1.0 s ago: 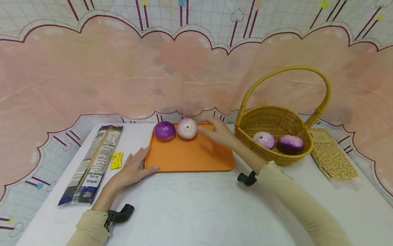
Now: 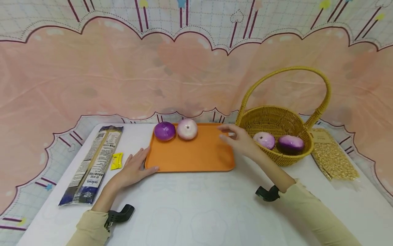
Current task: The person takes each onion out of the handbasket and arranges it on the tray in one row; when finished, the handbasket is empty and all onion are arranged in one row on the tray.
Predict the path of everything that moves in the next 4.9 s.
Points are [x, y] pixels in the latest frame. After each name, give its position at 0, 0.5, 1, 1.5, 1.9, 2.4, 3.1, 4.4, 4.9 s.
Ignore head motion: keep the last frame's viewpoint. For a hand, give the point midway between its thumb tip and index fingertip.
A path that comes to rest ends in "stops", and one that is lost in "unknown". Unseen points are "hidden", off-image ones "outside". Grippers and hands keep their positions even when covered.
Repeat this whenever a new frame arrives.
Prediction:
right hand: [214, 132] [229, 124] [241, 117] [245, 118] [250, 120] [252, 120] [254, 124] [252, 135] [253, 135]

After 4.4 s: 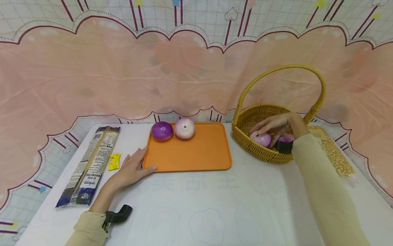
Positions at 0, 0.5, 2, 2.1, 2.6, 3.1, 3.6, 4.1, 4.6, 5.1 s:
light purple onion: [261, 139] [261, 139] [261, 124] [261, 123] [260, 122] [258, 118] [258, 109] [262, 110] [262, 116] [258, 125]
right hand: [249, 134] [250, 134] [252, 119] [252, 117] [251, 116] [250, 112] [252, 101] [258, 102] [259, 108] [255, 117]

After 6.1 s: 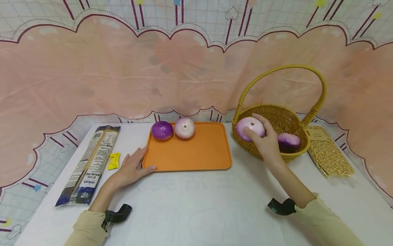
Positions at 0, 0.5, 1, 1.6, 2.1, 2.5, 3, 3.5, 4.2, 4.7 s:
light purple onion: [250, 129] [236, 130] [219, 126] [210, 124] [208, 125] [206, 126] stops
right hand: [244, 120] [230, 123] [212, 120] [204, 119] [202, 120] [200, 121] [198, 121] [196, 122] [201, 127] [212, 140]

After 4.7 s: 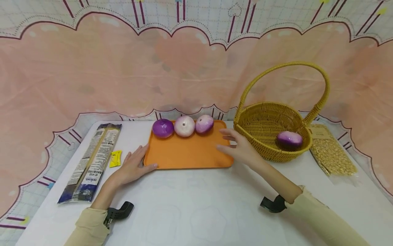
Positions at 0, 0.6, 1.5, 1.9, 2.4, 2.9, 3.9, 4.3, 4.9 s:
right hand: [213, 138] [227, 140] [238, 134] [249, 129] [258, 129] [267, 124] [271, 123] [272, 122] [271, 130]

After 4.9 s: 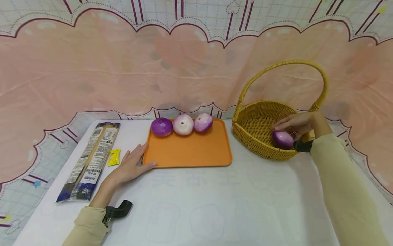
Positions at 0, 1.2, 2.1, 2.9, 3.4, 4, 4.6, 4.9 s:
purple onion with pale top: [283, 139] [277, 130] [271, 117] [268, 118] [262, 121] [259, 126] [248, 128] [244, 130]
right hand: [270, 129] [265, 123] [261, 110] [258, 110] [253, 112] [248, 117] [237, 119] [232, 120]

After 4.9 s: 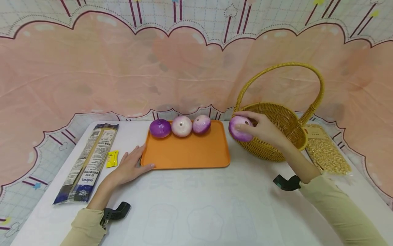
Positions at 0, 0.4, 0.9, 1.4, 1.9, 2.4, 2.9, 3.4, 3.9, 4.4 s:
purple onion with pale top: [241, 128] [230, 130] [219, 128] [213, 125] [214, 120] [214, 118] [215, 117] [217, 116] [215, 119] [215, 121]
right hand: [231, 120] [219, 122] [209, 120] [205, 116] [206, 112] [204, 113] [205, 111] [211, 109] [209, 113] [209, 114]

